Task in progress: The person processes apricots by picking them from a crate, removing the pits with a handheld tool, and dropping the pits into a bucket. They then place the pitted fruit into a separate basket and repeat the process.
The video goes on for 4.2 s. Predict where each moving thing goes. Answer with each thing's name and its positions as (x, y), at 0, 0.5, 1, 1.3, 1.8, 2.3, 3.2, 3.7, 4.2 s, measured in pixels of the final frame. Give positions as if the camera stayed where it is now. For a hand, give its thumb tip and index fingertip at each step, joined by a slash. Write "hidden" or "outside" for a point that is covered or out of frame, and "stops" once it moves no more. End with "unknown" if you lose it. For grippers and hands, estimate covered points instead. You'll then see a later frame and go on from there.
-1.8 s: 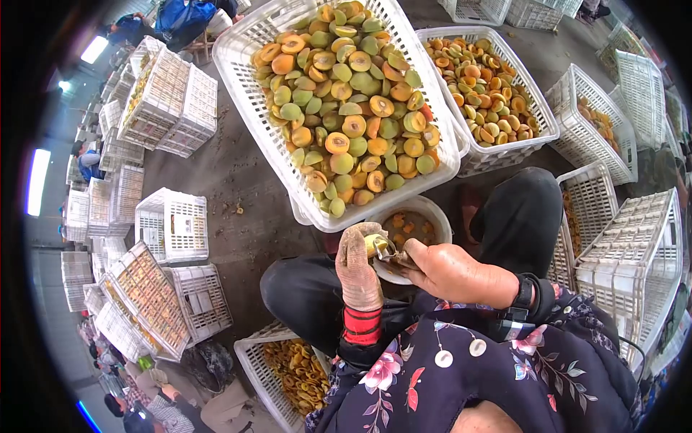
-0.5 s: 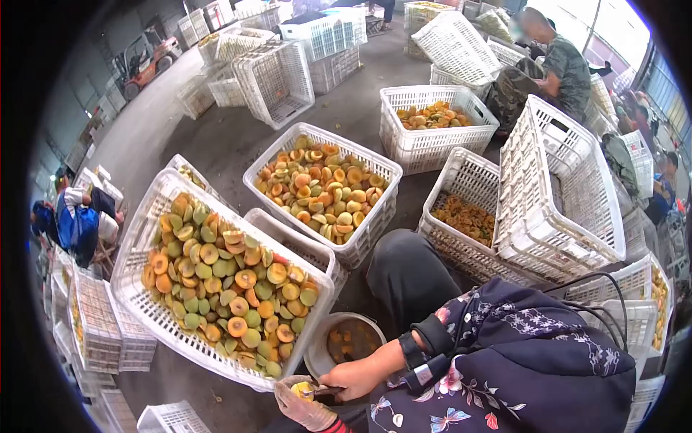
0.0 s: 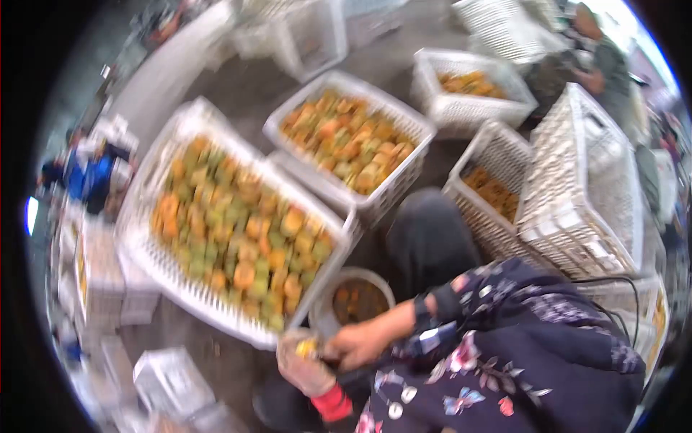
metal loop pitting tool: (322, 351) (327, 347) (316, 337) (330, 333) (340, 327) (313, 177) (303, 319) (328, 344) (323, 331)
apricot half: (306, 349) (304, 344) (307, 340) (301, 345) (305, 343) (308, 188) hidden hidden hidden
apricot half: hidden hidden hidden hidden hidden hidden (308, 330) (304, 352) (309, 350)
left hand: (305, 341)/(304, 341) (273, 337)/(296, 333) (282, 334)/(299, 331) (280, 338)/(293, 333) (280, 337)/(295, 326) (296, 322)/(309, 312) (301, 331)/(297, 317) (283, 353)/(286, 330) (317, 361)/(283, 333)
right hand: (344, 369)/(341, 362) (345, 359)/(334, 346) (326, 346)/(324, 334) (337, 345)/(333, 334) (347, 334)/(340, 320) (311, 208)/(311, 185) (321, 334)/(298, 312) (342, 351)/(338, 336) (332, 355)/(325, 349)

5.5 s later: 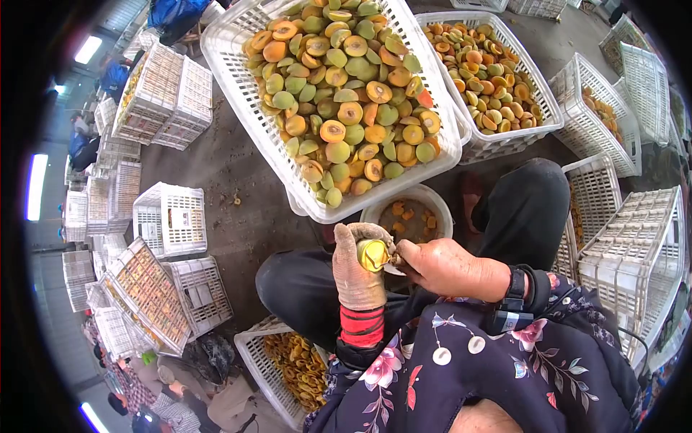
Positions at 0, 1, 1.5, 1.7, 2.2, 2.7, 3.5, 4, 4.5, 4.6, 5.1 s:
metal loop pitting tool: (394, 258) (386, 263) (383, 265) (381, 270) (380, 267) (386, 272) (393, 272) (417, 251) (435, 151) (472, 64) (412, 132)
apricot half: (373, 254) (366, 251) (365, 258) (362, 256) (363, 262) (368, 260) (380, 259) (348, 245) (430, 179) (459, 84) hidden
left hand: (336, 228)/(374, 233) (345, 220)/(369, 234) (343, 228)/(367, 240) (342, 228)/(361, 237) (340, 229)/(363, 242) (357, 228)/(373, 244) (368, 224)/(385, 244) (318, 227)/(341, 225) (371, 215)/(386, 213) stops
right hand: (402, 276)/(412, 259) (387, 282)/(391, 266) (391, 280)/(392, 268) (381, 288)/(382, 277) (391, 281)/(388, 268) (391, 295)/(392, 288) (395, 292)/(396, 283) (426, 259)/(425, 250) (442, 170)/(446, 165) (465, 94)/(477, 87) (419, 142)/(424, 126)

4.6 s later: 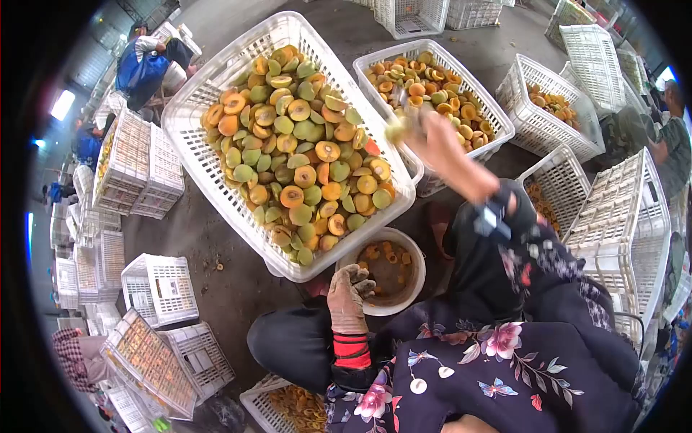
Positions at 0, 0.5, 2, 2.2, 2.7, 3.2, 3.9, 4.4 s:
metal loop pitting tool: (404, 108) (365, 182) (367, 283) (366, 287) (368, 299) (364, 304) (360, 311) (385, 287)
apricot half: hidden hidden (343, 279) (343, 284) (348, 292) (343, 293) (338, 301) (343, 296)
left hand: (340, 268)/(353, 266) (337, 270)/(351, 266) (310, 269)/(341, 262) (311, 273)/(343, 270) (321, 274)/(347, 278) (318, 274)/(343, 279) (303, 277)/(334, 289) (327, 272)/(339, 271)
right hand: (402, 140)/(413, 129) (373, 191)/(375, 175) (376, 295)/(384, 279) (376, 299)/(383, 284) (375, 315)/(380, 301) (367, 323)/(365, 315) (368, 335)/(367, 324) (404, 293)/(402, 285)

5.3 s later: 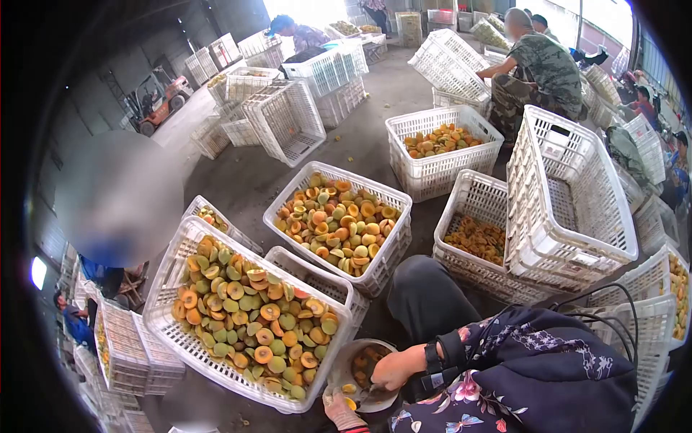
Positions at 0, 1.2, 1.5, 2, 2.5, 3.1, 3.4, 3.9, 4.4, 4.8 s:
metal loop pitting tool: (370, 390) (279, 312) (267, 312) (298, 366) (339, 395) (348, 406) (339, 396) (331, 376) (343, 395) (346, 399)
apricot half: (270, 312) hidden hidden (295, 369) (321, 403) (327, 409) (323, 401) (333, 397) (328, 399) (326, 399)
left hand: (341, 387)/(338, 382) (333, 385)/(339, 379) (329, 385)/(338, 380) (320, 381)/(304, 375) (289, 408)/(309, 391) (294, 407)/(312, 393) (294, 403)/(306, 387) (326, 396)/(321, 386) (314, 400)/(318, 391) (325, 397)/(320, 391)
right hand: (389, 385)/(381, 381) (287, 321)/(288, 318) (274, 315)/(277, 312) (314, 370)/(311, 362) (355, 403)/(352, 390) (359, 409)/(356, 399) (346, 407)/(348, 398) (343, 387)/(341, 376) (357, 401)/(357, 389) (357, 408)/(358, 396)

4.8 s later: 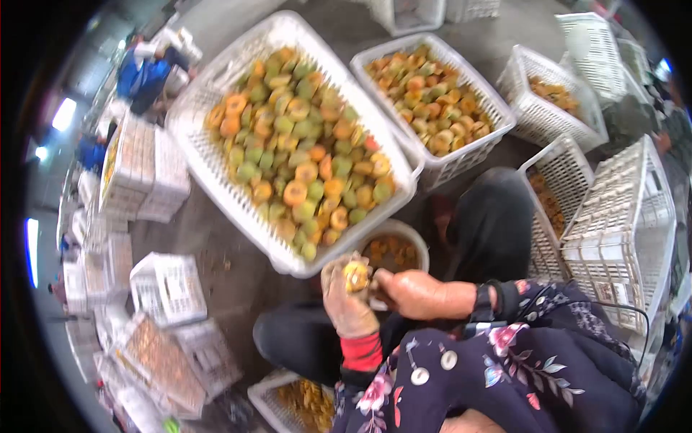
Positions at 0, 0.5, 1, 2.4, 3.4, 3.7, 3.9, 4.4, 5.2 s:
metal loop pitting tool: (371, 284) (374, 288) (370, 293) (384, 201) (319, 224) (355, 263) (365, 271) (368, 281) (371, 295)
apricot half: (356, 276) (356, 282) (350, 287) (385, 231) hidden hidden hidden hidden hidden
apricot half: hidden hidden hidden hidden (312, 235) (333, 260) (342, 267) (347, 279) (352, 282)
left hand: (359, 272)/(353, 263) (342, 268)/(348, 263) (325, 261)/(352, 269) (342, 257)/(360, 250) (298, 258)/(325, 242) (329, 260)/(332, 250) (317, 265)/(329, 252) (313, 270)/(346, 262) (323, 261)/(354, 267)
right hand: (378, 300)/(386, 286) (377, 302)/(375, 291) (379, 312)/(376, 300) (393, 227)/(394, 212) (329, 238)/(327, 225) (363, 276)/(369, 260) (375, 286)/(384, 271) (376, 296)/(384, 283) (381, 316)/(383, 314)

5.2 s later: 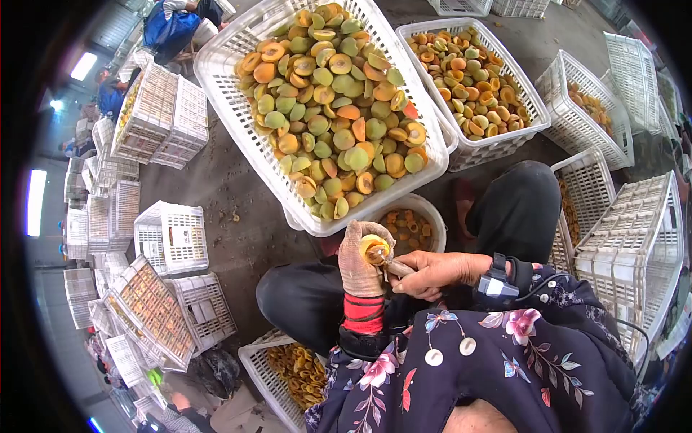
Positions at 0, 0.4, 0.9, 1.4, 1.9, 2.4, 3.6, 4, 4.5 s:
metal loop pitting tool: (393, 265) (391, 269) (386, 218) (332, 176) (325, 215) (363, 222) (490, 205) (397, 247) (392, 254)
apricot half: (374, 249) (358, 243) hidden hidden hidden hidden hidden hidden hidden
apricot half: hidden hidden hidden hidden hidden (355, 232) (385, 228) (376, 239) (373, 245)
apricot pit: (375, 254) (379, 269) hidden hidden hidden hidden hidden hidden hidden
left hand: (348, 221)/(378, 233) (330, 224)/(357, 228) (386, 236)/(387, 212) (339, 230)/(348, 224) (331, 229)/(345, 219) (346, 230)/(347, 219) (374, 225)/(381, 210) (343, 229)/(375, 216) (345, 231)/(370, 226)
right hand: (399, 290)/(401, 287) (403, 274)/(398, 261) (399, 239)/(398, 228) (368, 182)/(364, 178) (343, 219)/(337, 211) (372, 237)/(372, 222) (493, 262)/(494, 238) (413, 262)/(421, 247) (407, 266)/(412, 252)

